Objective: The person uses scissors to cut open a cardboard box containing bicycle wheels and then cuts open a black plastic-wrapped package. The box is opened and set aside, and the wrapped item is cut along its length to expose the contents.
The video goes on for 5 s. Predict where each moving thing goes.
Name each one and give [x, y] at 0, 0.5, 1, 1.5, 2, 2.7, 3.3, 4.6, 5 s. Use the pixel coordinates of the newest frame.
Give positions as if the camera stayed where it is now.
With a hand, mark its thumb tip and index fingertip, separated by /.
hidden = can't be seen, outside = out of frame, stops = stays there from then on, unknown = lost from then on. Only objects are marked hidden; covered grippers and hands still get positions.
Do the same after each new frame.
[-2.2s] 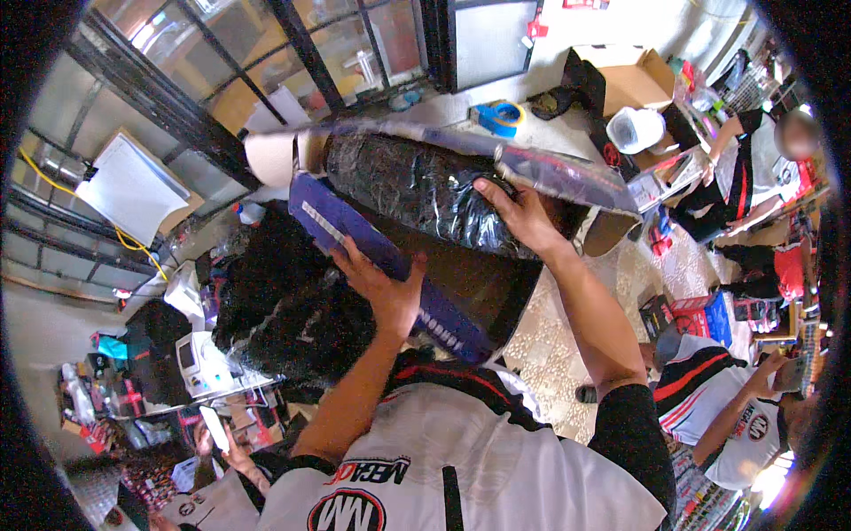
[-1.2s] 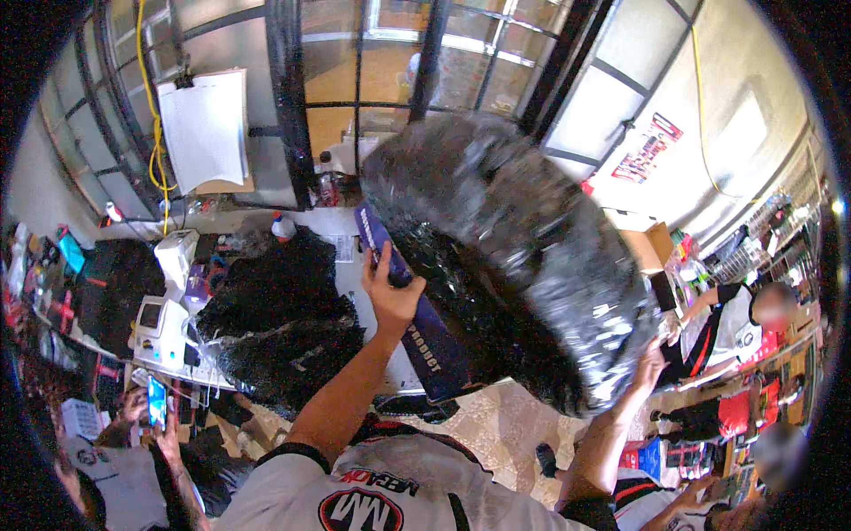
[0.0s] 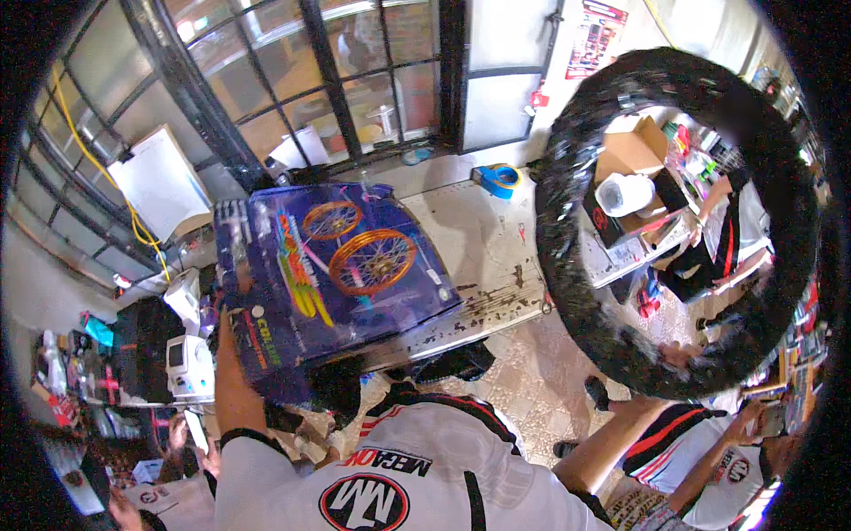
wheel rims wrapped in black plastic: [675, 223] [540, 239] [483, 220] [431, 236] [412, 240] [504, 238] stops
large metal scissors: [545, 295] [545, 295] [545, 295] [545, 295] [543, 289] [556, 323] [530, 330] [566, 246] [571, 256]
left hand: [248, 274]/[242, 262] [220, 276]/[215, 268] [482, 240]/[470, 224] [351, 244]/[343, 241] [342, 275]/[317, 258] [492, 269]/[483, 258] [522, 289]/[515, 264] [500, 260]/[491, 223] [494, 259]/[490, 225]
right hand: [695, 368]/[689, 358] [595, 283]/[570, 278] [490, 283]/[501, 262] [535, 309]/[549, 302] [534, 303]/[542, 292] [526, 361]/[537, 336] [505, 368]/[510, 345] [534, 262]/[551, 246] [534, 267]/[549, 258]

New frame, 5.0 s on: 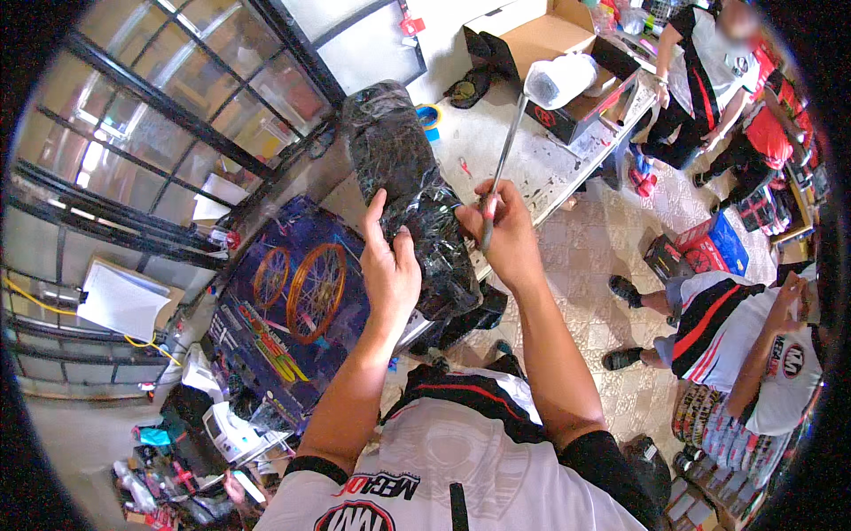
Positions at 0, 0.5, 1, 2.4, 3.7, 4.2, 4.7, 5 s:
wheel rims wrapped in black plastic: [411, 199] [412, 207] [406, 212] [406, 206] [418, 216] [420, 221] [407, 239] [413, 236]
large metal scissors: [497, 183] [476, 310] [460, 267] [473, 196] [433, 269] [445, 276] [454, 318] [442, 328]
left hand: [401, 230]/[381, 195] [429, 234]/[387, 194] [428, 252]/[383, 207] [377, 257]/[376, 218] [411, 247]/[400, 236] [380, 264]/[382, 267] [396, 243]/[377, 207] [405, 243]/[397, 228]
right hand: [454, 217]/[473, 197] [463, 362]/[471, 331] [449, 328]/[470, 293] [432, 241]/[451, 211] [420, 302]/[430, 283] [451, 306]/[450, 297] [455, 373]/[462, 343] [435, 382]/[438, 347]

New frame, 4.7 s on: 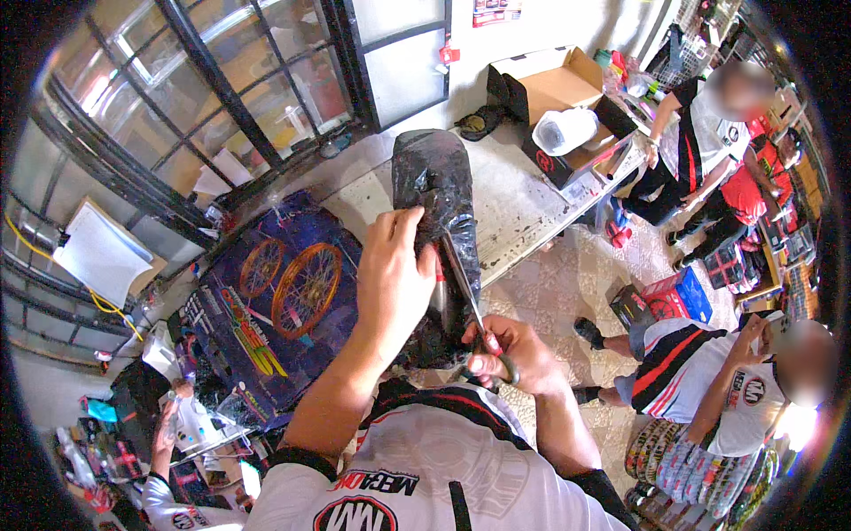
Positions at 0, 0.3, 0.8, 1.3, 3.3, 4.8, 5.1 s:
wheel rims wrapped in black plastic: [437, 243] [444, 241] [459, 254] [427, 263] [425, 264] [445, 234] [453, 226]
large metal scissors: [476, 316] [466, 322] [477, 295] [472, 312] [473, 367] [480, 333] [483, 329]
left hand: [425, 245]/[417, 209] [435, 246]/[432, 232] [438, 294]/[436, 285] [424, 276]/[399, 226] [458, 326]/[455, 306] [430, 300]/[405, 256] [446, 268]/[444, 236]
right hand: [468, 368]/[467, 346] [452, 374]/[446, 347] [465, 336]/[462, 326] [472, 357]/[464, 344] [449, 407]/[456, 339] [469, 376]/[466, 357] [467, 379]/[469, 351]

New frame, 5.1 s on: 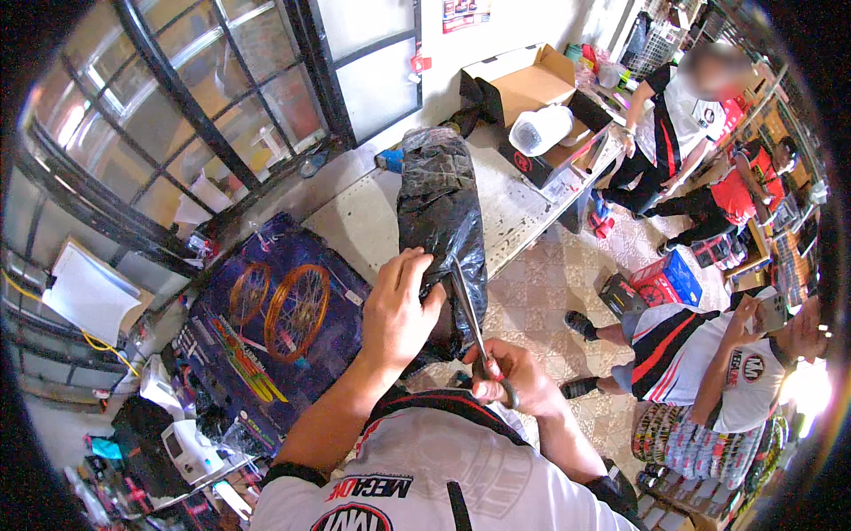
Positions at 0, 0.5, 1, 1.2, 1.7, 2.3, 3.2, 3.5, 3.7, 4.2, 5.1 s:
large metal scissors: [479, 340] [457, 318] [469, 357] [462, 326] [489, 323] [510, 314] [513, 261] [492, 251] [477, 250] [456, 253] [457, 349]
left hand: [436, 284]/[432, 253] [441, 289]/[433, 273] [414, 290]/[413, 280] [424, 306]/[423, 294] [390, 276]/[389, 265] [449, 286]/[419, 237] [411, 290]/[390, 242] [392, 283]/[365, 239] [441, 322]/[460, 297] [418, 303]/[413, 301] [438, 286]/[445, 222]
right hand: [468, 392]/[467, 362] [438, 366]/[442, 340] [460, 410]/[454, 375] [445, 382]/[447, 348] [481, 370]/[487, 341] [471, 336]/[525, 295] [473, 293]/[494, 265] [459, 287]/[472, 258] [451, 280]/[456, 257] [433, 293]/[436, 260] [438, 388]/[450, 357]

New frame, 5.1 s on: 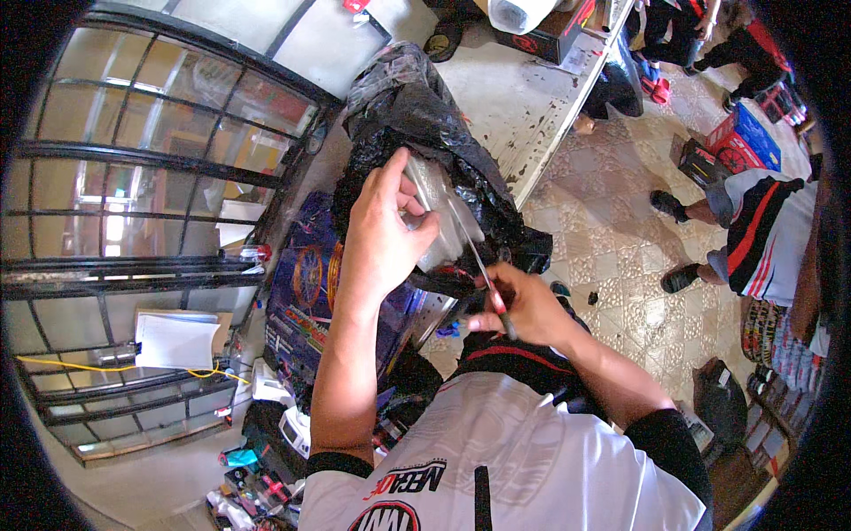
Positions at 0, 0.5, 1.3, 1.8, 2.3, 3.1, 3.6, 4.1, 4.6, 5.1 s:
wheel rims wrapped in black plastic: [428, 179] [417, 185] [419, 167] [417, 182] [442, 183] [440, 198] [446, 206] [414, 210] [392, 169] [392, 159]
large metal scissors: [487, 279] [525, 256] [493, 239] [553, 316] [469, 263] [495, 274] [493, 289] [508, 257] [476, 230] [444, 212]
left hand: [431, 218]/[404, 149] [447, 220]/[398, 155] [404, 213]/[394, 189] [394, 210]/[342, 165] [450, 247]/[431, 220] [457, 272]/[450, 257] [423, 258]/[418, 241] [426, 216]/[391, 175] [408, 201]/[387, 169] [409, 205]/[394, 193]
right hand: [471, 328]/[484, 289] [520, 311]/[525, 262] [474, 286]/[492, 236] [566, 377]/[553, 328] [453, 326]/[460, 284] [470, 344]/[493, 296] [497, 361]/[507, 323] [489, 334]/[510, 286] [461, 290]/[473, 245] [438, 270]/[449, 235]

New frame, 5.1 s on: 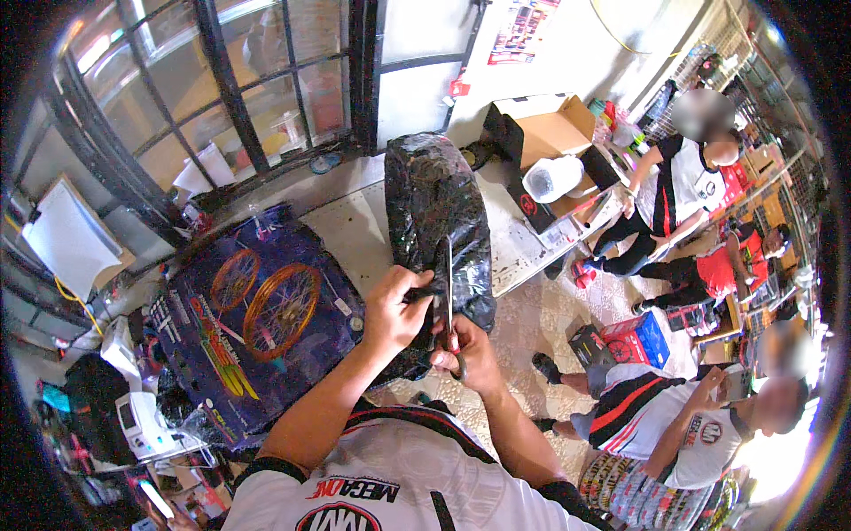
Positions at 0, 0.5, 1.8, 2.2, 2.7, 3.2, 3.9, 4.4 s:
wheel rims wrapped in black plastic: [436, 252] [443, 264] [445, 281] [443, 278] [451, 283] [452, 285] [449, 292] [453, 299]
large metal scissors: [448, 316] [467, 360] [481, 381] [472, 385] [480, 340] [484, 334] [489, 343] [502, 345]
left hand: [423, 294]/[422, 280] [433, 319]/[430, 305] [455, 354]/[446, 324] [445, 312]/[443, 289] [462, 329]/[467, 317] [461, 339]/[462, 326] [444, 370]/[446, 366] [437, 367]/[414, 327]
right hand: [429, 360]/[434, 333] [446, 403]/[450, 369] [470, 426]/[468, 400] [449, 428]/[458, 397] [455, 384]/[463, 354] [473, 375]/[470, 348] [482, 386]/[477, 362] [494, 389]/[492, 368]

